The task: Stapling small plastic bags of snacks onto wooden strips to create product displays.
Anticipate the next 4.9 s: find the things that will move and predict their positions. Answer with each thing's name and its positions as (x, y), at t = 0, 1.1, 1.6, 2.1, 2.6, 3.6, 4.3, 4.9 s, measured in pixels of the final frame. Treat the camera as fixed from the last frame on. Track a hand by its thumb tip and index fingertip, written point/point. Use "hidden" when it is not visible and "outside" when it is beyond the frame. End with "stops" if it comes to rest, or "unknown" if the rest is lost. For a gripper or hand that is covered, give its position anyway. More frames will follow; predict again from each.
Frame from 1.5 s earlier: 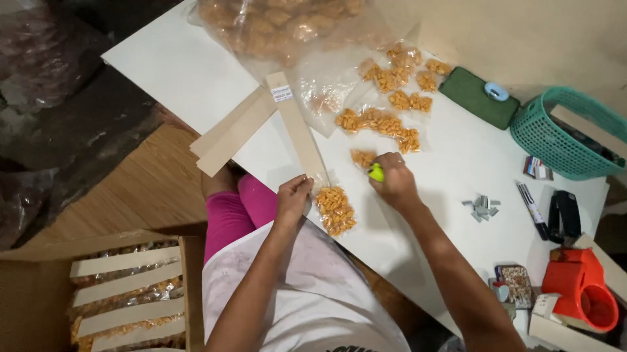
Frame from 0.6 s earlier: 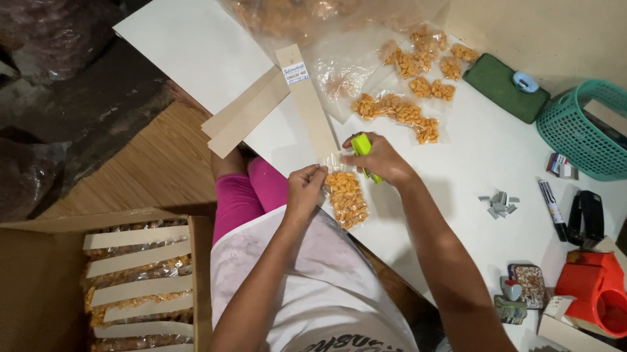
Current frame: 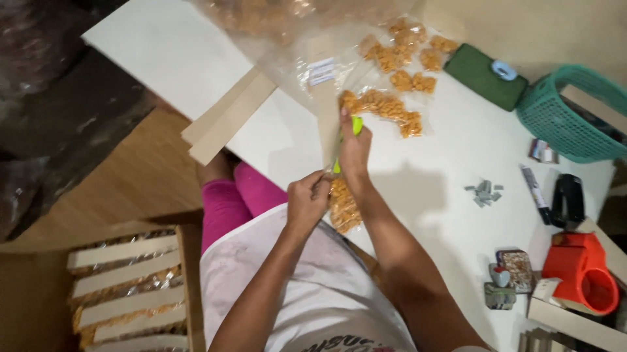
lime green stapler: (348, 142) (407, 155) (405, 159) (356, 142) (362, 132) (407, 119) (363, 150) (369, 121)
labeled wooden strip: (327, 112) (298, 122) (303, 115) (306, 111) (323, 113) (306, 127) (312, 119) (351, 120)
small snack packet: (339, 189) (332, 185) (334, 185) (339, 194) (345, 199) (342, 193) (346, 199) (355, 198)
small snack packet: (410, 124) (386, 152) (375, 175) (334, 176) (341, 181) (334, 177) (342, 186) (353, 185)
small snack packet: (392, 109) (392, 109) (392, 109) (392, 109) (392, 109) (387, 123) (340, 171) (356, 169)
left hand: (329, 181)/(333, 176) (310, 169)/(311, 162) (314, 167)/(315, 161) (319, 160)/(326, 162) (325, 170)/(330, 170) (314, 165)/(317, 161) (320, 154)/(322, 154) (345, 155)/(346, 161)
right hand: (341, 109)/(337, 130) (402, 172)/(404, 149) (387, 172)/(392, 160) (338, 155)/(337, 137) (376, 97)/(356, 118) (387, 125)/(412, 123) (343, 164)/(346, 152) (363, 75)/(357, 91)

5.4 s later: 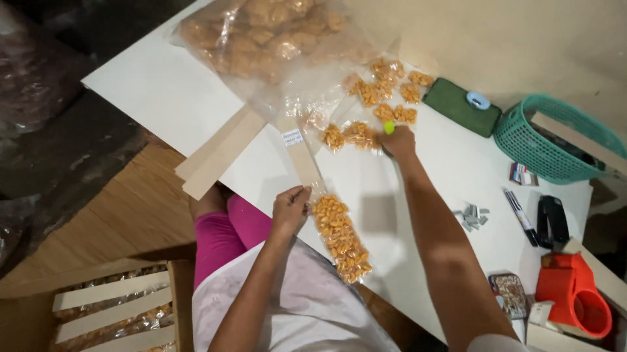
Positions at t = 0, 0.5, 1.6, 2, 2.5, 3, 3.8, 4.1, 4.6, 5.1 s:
lime green stapler: (389, 128) (360, 179) (339, 155) (368, 129) (349, 178) (364, 157) (358, 145) (360, 158) (344, 166) (341, 153)
labeled wooden strip: (306, 168) (315, 163) (325, 162) (300, 171) (308, 168) (317, 167) (302, 179) (301, 182) (312, 178) (328, 175)
small snack packet: (339, 235) (344, 238) (346, 242) (348, 244) (350, 247) (351, 247) (353, 256) (356, 260) stops
small snack packet: (334, 222) (339, 225) (342, 229) (340, 230) (343, 234) (345, 235) (345, 243) (348, 248) stops
small snack packet: (328, 207) (335, 211) (338, 215) (332, 216) (336, 221) (340, 223) (338, 231) (340, 235) (344, 238) (346, 239)
small snack packet: (372, 140) (330, 195) (333, 199) (321, 201) (329, 208) (334, 210) (329, 220) (332, 223) (337, 226) (340, 227)
small snack packet: (357, 133) (357, 133) (357, 133) (352, 138) (323, 192) (330, 195) (321, 205) (323, 208) (330, 212) (337, 213)
small snack packet: (333, 137) (333, 137) (333, 137) (333, 137) (333, 137) (333, 137) (333, 137) (333, 168) (324, 198) (334, 198)
left hand: (308, 191)/(311, 194) (299, 174)/(311, 184) (321, 187)/(326, 187) (304, 189)/(305, 188) (304, 189)/(309, 183) (314, 182)/(317, 182) (303, 192)/(308, 195) (298, 190)/(298, 188) (309, 183)/(311, 181) (323, 185)/(329, 184)
right hand: (373, 137)/(388, 138) (340, 189)/(342, 181) (330, 121)/(328, 142) (356, 138)/(372, 136) (328, 194)/(334, 182) (354, 141)/(348, 146) (338, 149)/(362, 139) (342, 171)/(342, 165) (325, 177)/(327, 171) (346, 120)/(337, 130)

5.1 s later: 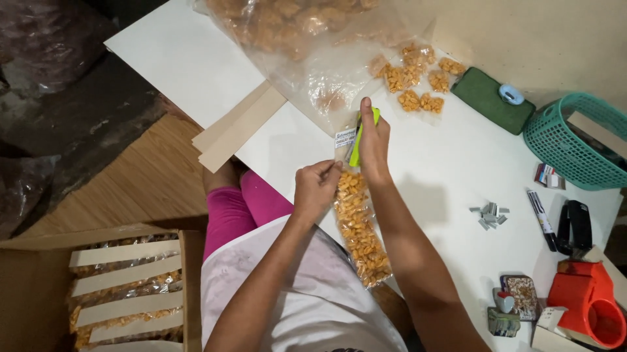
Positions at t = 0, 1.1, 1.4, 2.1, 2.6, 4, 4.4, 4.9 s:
lime green stapler: (361, 137) (395, 145) (365, 143) (368, 133) (434, 176) (375, 107) (329, 23) (343, 8)
labeled wooden strip: (345, 158) (333, 162) (338, 160) (361, 153) (237, 199) (136, 276) stops
labeled wooden strip: (242, 132) (242, 132) (242, 132) (242, 132) (242, 132) (254, 124) (250, 118) (251, 111)
large clear bag of snack packets: (302, 35) (302, 35) (302, 35) (302, 35) (302, 35) (302, 35) (292, 26) (292, 25)
small snack packet: (350, 183) (337, 177) (330, 188) (320, 203) hidden hidden hidden hidden
small snack packet: (432, 104) (373, 180) (342, 174) (352, 180) (195, 276) hidden hidden hidden
left hand: (339, 168)/(345, 168) (327, 165)/(325, 160) (331, 164)/(334, 159) (351, 165)/(351, 161) (184, 245)/(194, 240) (245, 160)/(233, 143) (243, 161)/(231, 143) (241, 156)/(234, 144)
right hand: (370, 102)/(359, 113) (365, 163)/(367, 147) (342, 156)/(346, 140) (374, 96)/(365, 121) (437, 142)/(428, 158) (363, 109)/(370, 96) (332, 21)/(323, 8) (326, 42)/(319, 21)

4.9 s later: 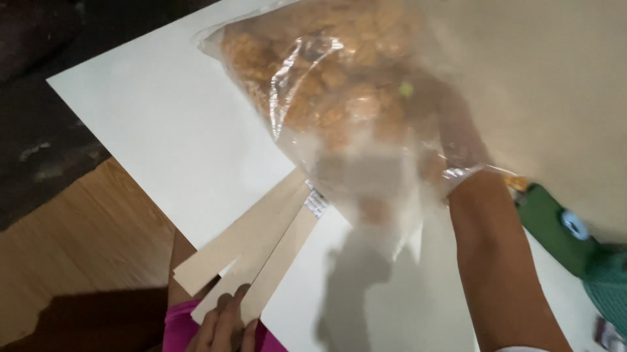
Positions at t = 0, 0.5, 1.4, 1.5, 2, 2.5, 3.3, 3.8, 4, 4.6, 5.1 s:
lime green stapler: (406, 89) (446, 255) outside outside outside outside outside outside outside outside outside
labeled wooden strip: (281, 256) (256, 343) outside outside outside (360, 304) (428, 335) (424, 342) outside (429, 317) (402, 308)
large clear bag of snack packets: (343, 108) (464, 321) stops
small snack packet: hidden (481, 350) outside outside outside outside outside outside outside outside outside
small snack packet: hidden hidden (523, 349) (523, 349) (523, 349) (523, 349) (523, 349) (523, 349) (523, 349) (523, 349) outside
left hand: (252, 310)/(246, 299) outside outside outside outside outside outside outside outside outside outside
right hand: (372, 123)/(369, 95) (455, 273)/(436, 229) outside outside outside outside outside outside outside outside outside

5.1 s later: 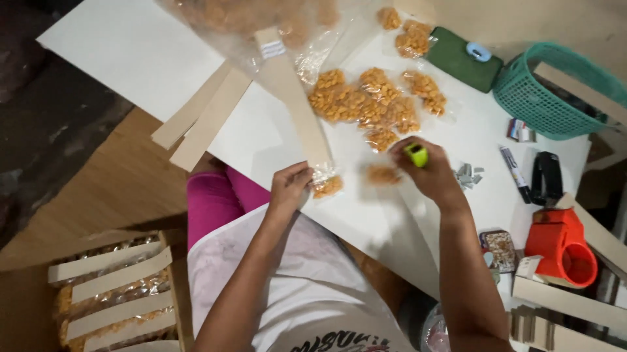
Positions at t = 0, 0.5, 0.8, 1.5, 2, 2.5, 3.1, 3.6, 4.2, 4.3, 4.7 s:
lime green stapler: (417, 155) (351, 149) (359, 138) (339, 142) (390, 126) (367, 162) (359, 159) (350, 141) (413, 109) (402, 117) (357, 141)
labeled wooden strip: (297, 106) (291, 90) (297, 90) (325, 82) (293, 108) (280, 113) (288, 100) (341, 86) (295, 118) (300, 114) (297, 109)
small snack packet: (327, 186) (325, 195) (325, 195) (329, 194) (332, 206) (323, 201) (324, 201) (330, 202) (332, 211) stops
small snack packet: (380, 174) (325, 184) (327, 182) (331, 183) (328, 194) (317, 190) (323, 190) (334, 192) (330, 197) stops
small snack packet: (380, 139) (380, 139) (380, 139) (380, 139) (376, 139) (333, 174) (321, 176) (336, 181) (327, 182) (328, 180) (327, 186)
small snack packet: hidden hidden hidden hidden hidden (375, 117) (375, 117) (375, 117) (375, 117) (380, 118) (339, 176)
left hand: (310, 172)/(311, 165) (311, 168)/(314, 167) (312, 171)/(317, 170) (318, 173)/(323, 171) (306, 178)/(308, 168) (297, 172)/(299, 164) (305, 166)/(309, 166) (328, 169)/(332, 170) (308, 169)/(311, 170) (308, 166)/(308, 164) (308, 168)/(309, 161)
right hand: (390, 162)/(391, 153) (326, 162)/(332, 146) (359, 107)/(350, 123) (344, 101)/(342, 117) (374, 129)/(390, 125) (345, 177)/(346, 164) (344, 166)/(347, 160) (352, 96)/(351, 110) (397, 111)/(408, 120) (387, 126)/(397, 124) (337, 155)/(339, 145)

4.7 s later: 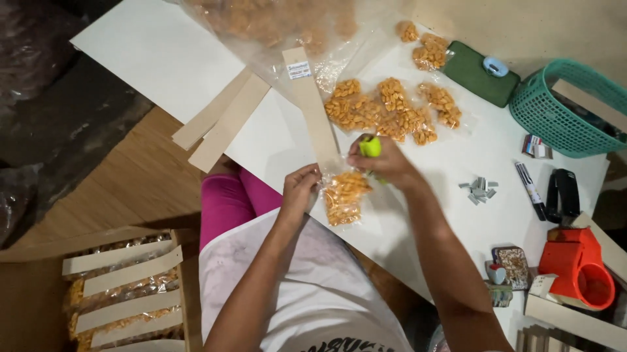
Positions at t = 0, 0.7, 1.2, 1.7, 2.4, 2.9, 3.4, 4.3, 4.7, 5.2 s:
lime green stapler: (371, 150) (365, 144) (361, 139) (437, 132) (350, 141) (352, 140) (399, 115) (390, 159) (358, 165) (348, 136)
labeled wooden strip: (312, 115) (346, 104) (339, 106) (308, 122) (310, 114) (338, 114) (304, 132) (306, 132) (305, 124) (326, 126)
small snack packet: (343, 216) (341, 216) (345, 218) (344, 223) (344, 225) (344, 224) (349, 229) (352, 232) stops
small snack packet: (342, 203) (343, 207) (347, 207) (342, 211) (342, 213) (345, 213) (345, 217) (347, 220) stops
small snack packet: (338, 193) (345, 197) (347, 197) (339, 198) (340, 201) (345, 202) (341, 206) (343, 209) (341, 212) (347, 214)
small snack packet: (352, 184) (346, 186) (348, 185) (336, 184) (338, 190) (345, 191) (336, 194) (337, 196) (336, 200) (344, 202)
small snack packet: (394, 126) hidden hidden (409, 132) (336, 177) (345, 180) (331, 181) (331, 183) (332, 188) (342, 191)
small snack packet: hidden hidden hidden hidden (391, 130) (391, 130) (386, 125) (354, 165) (326, 176) (340, 179)
left hand: (320, 174)/(322, 167) (333, 172)/(337, 173) (334, 169)/(338, 173) (315, 166)/(314, 164) (321, 164)/(325, 167) (330, 172)/(336, 176) (313, 168)/(319, 173) (312, 169)/(313, 163) (315, 161)/(319, 164) (327, 169)/(331, 170)
right hand: (350, 163)/(352, 153) (376, 103)/(366, 117) (361, 107)/(357, 118) (417, 141)/(418, 134) (330, 158)/(336, 144) (352, 96)/(342, 119) (380, 119)/(399, 118) (368, 171)/(372, 160) (340, 182)/(342, 172) (350, 98)/(343, 119)

